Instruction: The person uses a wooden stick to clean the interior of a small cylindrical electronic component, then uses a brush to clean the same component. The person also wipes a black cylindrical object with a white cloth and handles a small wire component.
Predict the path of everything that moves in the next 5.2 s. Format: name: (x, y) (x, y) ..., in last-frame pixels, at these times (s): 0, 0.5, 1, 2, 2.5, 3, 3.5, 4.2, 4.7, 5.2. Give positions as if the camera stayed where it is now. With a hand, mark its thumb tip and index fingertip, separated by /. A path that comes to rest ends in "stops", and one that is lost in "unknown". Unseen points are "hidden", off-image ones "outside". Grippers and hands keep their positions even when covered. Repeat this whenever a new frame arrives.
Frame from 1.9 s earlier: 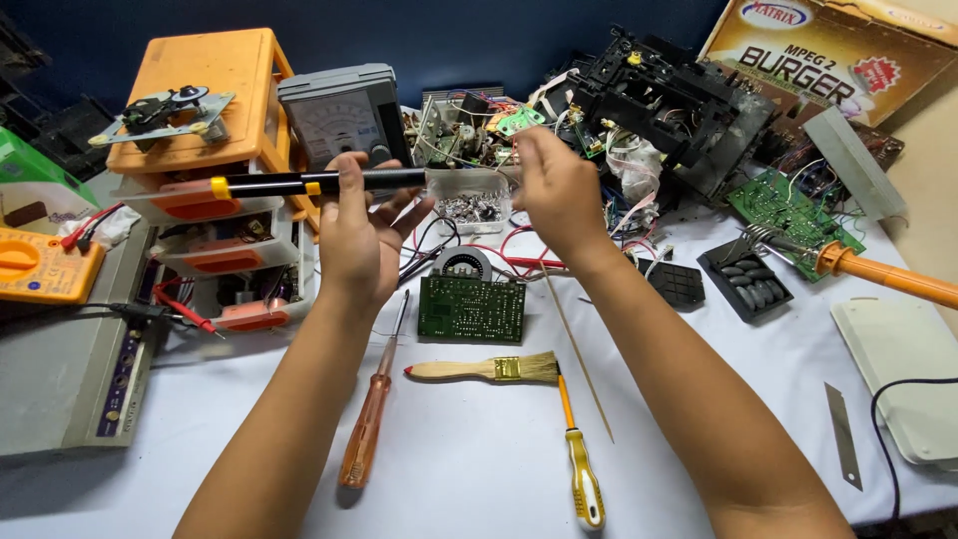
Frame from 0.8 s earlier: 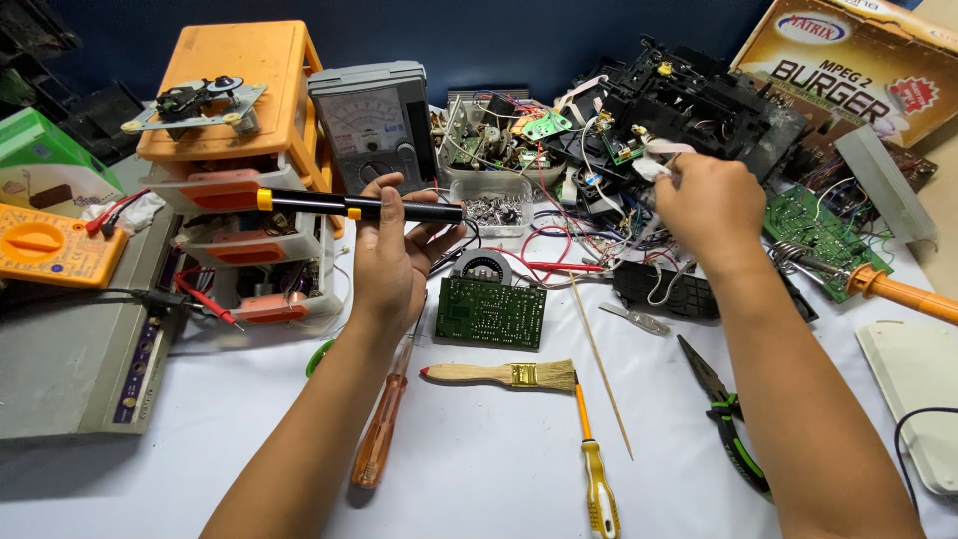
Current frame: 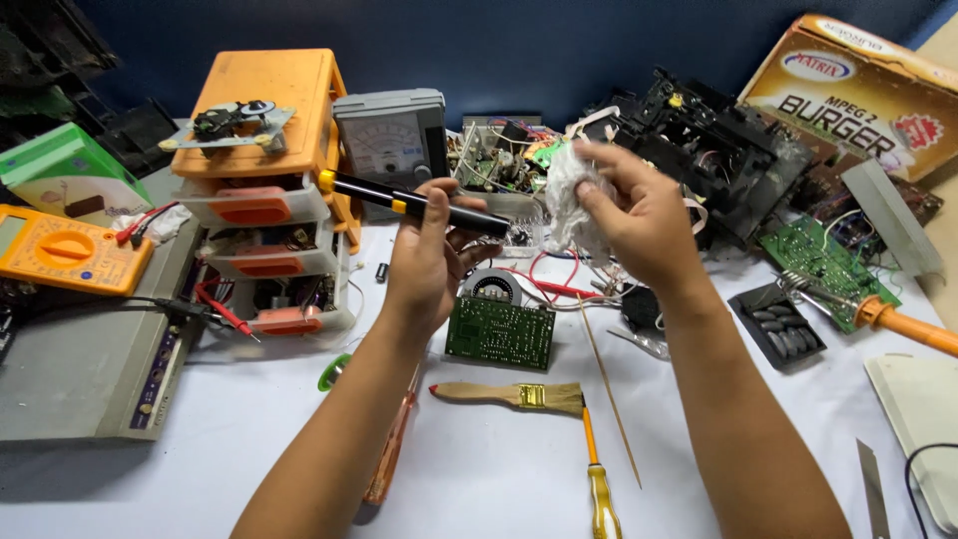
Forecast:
black and yellow desoldering pump: (415, 205) (430, 210) (424, 206) (418, 209) (431, 206) (434, 201) (430, 202) (444, 195) (433, 197) (433, 202)
crumpled white cloth: (570, 198) (540, 240) (544, 233) (522, 253) (528, 253) (522, 258) (513, 270) stops
left hand: (430, 192)/(449, 186) (432, 199)/(464, 196) (417, 195)/(457, 202) (428, 194)/(452, 199) (462, 196)/(467, 204) (472, 201)/(457, 182) (478, 206)/(442, 179) (491, 204)/(490, 186) (497, 221)/(482, 176) (490, 214)/(472, 182)
right hand: (587, 194)/(576, 154) (551, 223)/(529, 197) (543, 216)/(538, 214) (507, 243)/(498, 225) (516, 234)/(515, 223) (511, 233)/(517, 229) (508, 237)/(516, 232) (514, 231)/(524, 230) (507, 237)/(517, 233) (505, 235)/(510, 234)

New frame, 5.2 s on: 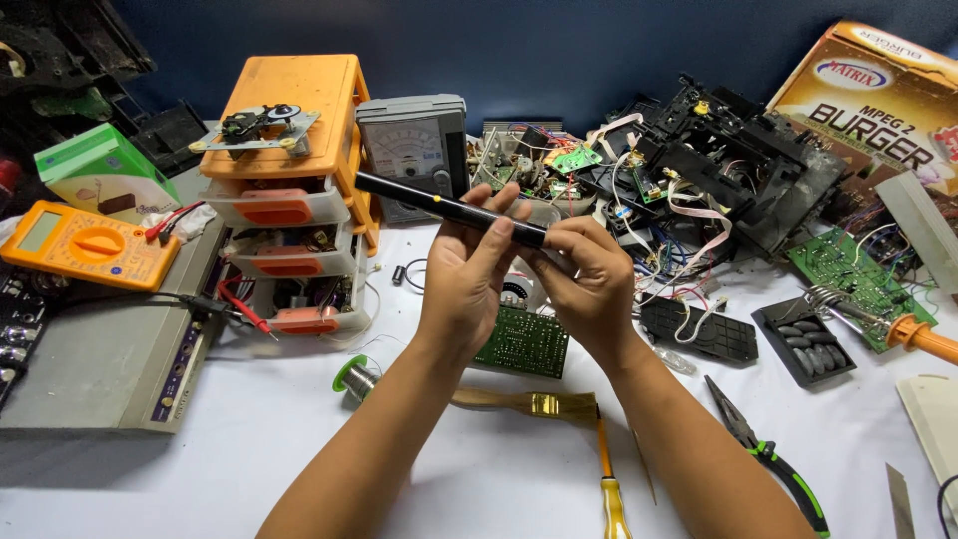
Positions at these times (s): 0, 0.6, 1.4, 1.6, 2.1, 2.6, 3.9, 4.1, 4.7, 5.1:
black and yellow desoldering pump: (451, 208) (452, 210) (455, 208) (443, 200) (431, 190) (430, 187) (462, 418) (448, 459) (449, 455) (449, 446)
crumpled white cloth: (536, 277) (530, 281) (533, 288) (524, 284) (573, 278) (579, 265) (497, 276) (521, 245) (547, 198) (520, 215)
left hand: (508, 222)/(490, 190) (496, 214)/(491, 208) (506, 219)/(503, 200) (507, 229)/(488, 178) (438, 196)/(455, 186) (441, 195)/(457, 188) (430, 381)/(452, 383) (425, 418)/(451, 427) (434, 424)/(463, 422) (466, 277)/(477, 236)
right hand: (522, 243)/(527, 243) (520, 247)/(527, 246) (527, 243)/(531, 246) (521, 248)/(523, 247) (544, 232)/(541, 212) (545, 229)/(547, 208) (606, 248)/(592, 226) (584, 242)/(575, 229) (569, 232)/(570, 224) (563, 218)/(558, 207)

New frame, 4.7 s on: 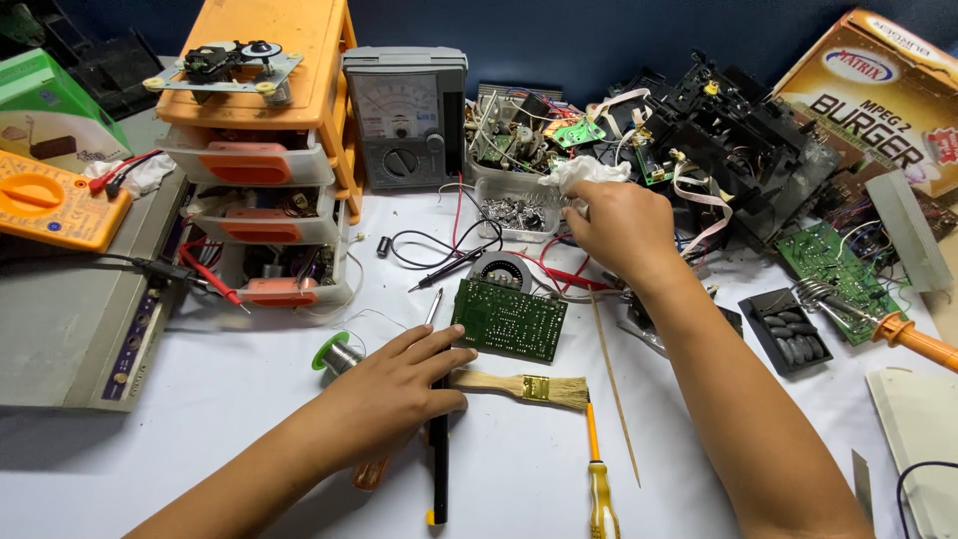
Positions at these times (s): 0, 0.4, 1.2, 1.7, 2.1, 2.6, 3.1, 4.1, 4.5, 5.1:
crumpled white cloth: (582, 174) (565, 192) (590, 188) stops
thin wooden stick: (614, 388) (614, 388) (614, 388) (636, 347) (592, 149) (560, 166) (557, 162) stops
small coiled wire spring: hidden (541, 187) (528, 177) (516, 151) (511, 144) (522, 163) (529, 168) stops
left hand: (424, 405)/(455, 404) (467, 253)/(480, 209) (503, 182)/(510, 161) (501, 170)/(505, 148) (502, 152)/(503, 135) (499, 174)/(504, 153) (511, 180)/(514, 159) (521, 176)/(521, 154) (514, 174)/(521, 152) (513, 174)/(516, 152)
right hand: (571, 211)/(572, 201) (569, 196)/(564, 183) (614, 338)/(626, 342) (627, 309)/(622, 317) (594, 172)/(580, 169) (565, 178)/(554, 169) (563, 169)/(547, 151) (563, 166)/(545, 146) (567, 163)/(555, 137) (564, 168)/(549, 139)

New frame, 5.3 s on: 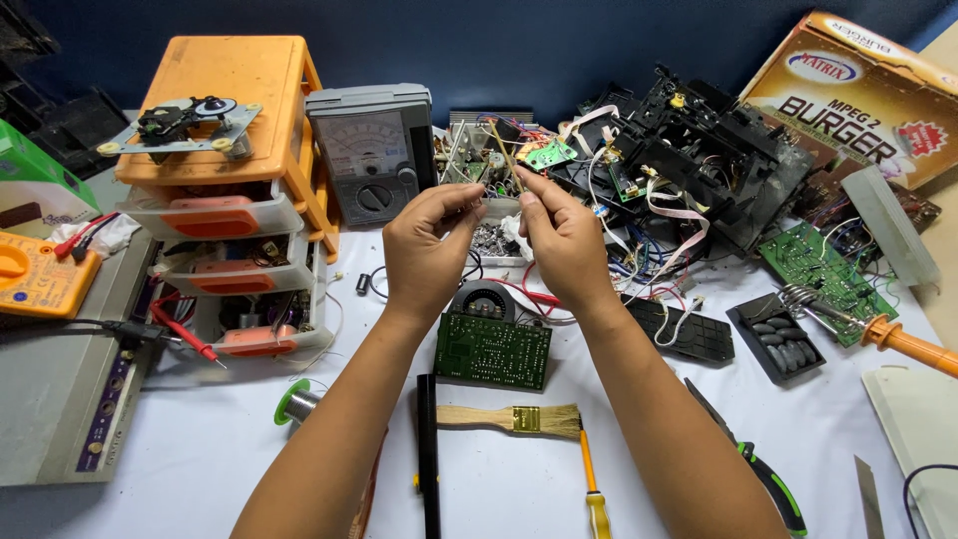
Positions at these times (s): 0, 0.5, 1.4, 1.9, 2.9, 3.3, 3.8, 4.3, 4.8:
thin wooden stick: (519, 186) (522, 186) (504, 197) (502, 197) (516, 207) (520, 210) (517, 211) (519, 207) (502, 215)
small coiled wire spring: (498, 195) (502, 193) (493, 199) (485, 200) (508, 214) (513, 216) (505, 217) (512, 210) (497, 213)
left hand: (483, 207)/(482, 186) (491, 202)/(491, 190) (482, 198)/(491, 196) (492, 207)/(488, 183) (504, 228)/(506, 208) (504, 223)/(511, 208) (504, 224)/(509, 207) (509, 220)/(512, 205) (501, 216)/(501, 201)
right hand: (531, 197)/(514, 169) (527, 198)/(512, 179) (510, 205)/(497, 183) (511, 206)/(498, 186) (523, 219)/(508, 201) (529, 220)/(512, 203) (522, 219)/(508, 203) (525, 207)/(522, 208) (503, 216)/(501, 218)

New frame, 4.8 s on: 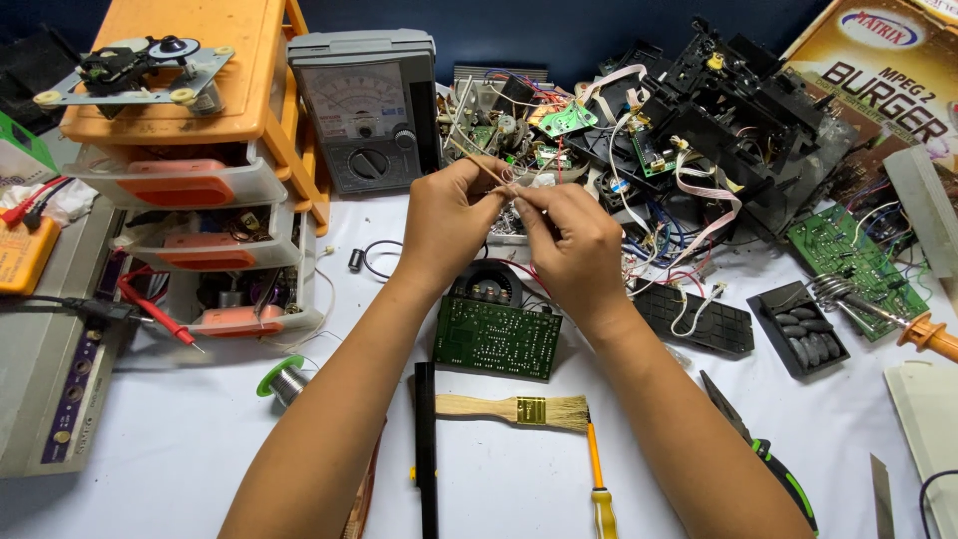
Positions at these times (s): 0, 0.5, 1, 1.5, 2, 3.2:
thin wooden stick: (513, 190) (525, 175) (534, 175) (530, 178) (536, 184) (541, 178)
small coiled wire spring: (507, 187) (517, 176) (525, 176) stops
left hand: (511, 191)/(511, 173) (515, 190)/(516, 170) (518, 189)/(530, 174) (517, 184)/(529, 167) (523, 194)/(525, 171) (524, 194)/(524, 158)
right hand: (514, 192)/(512, 194) (533, 184)/(526, 177) (553, 180)/(543, 172) (543, 184)/(535, 174) (545, 188)/(536, 179) (553, 180)/(541, 173)

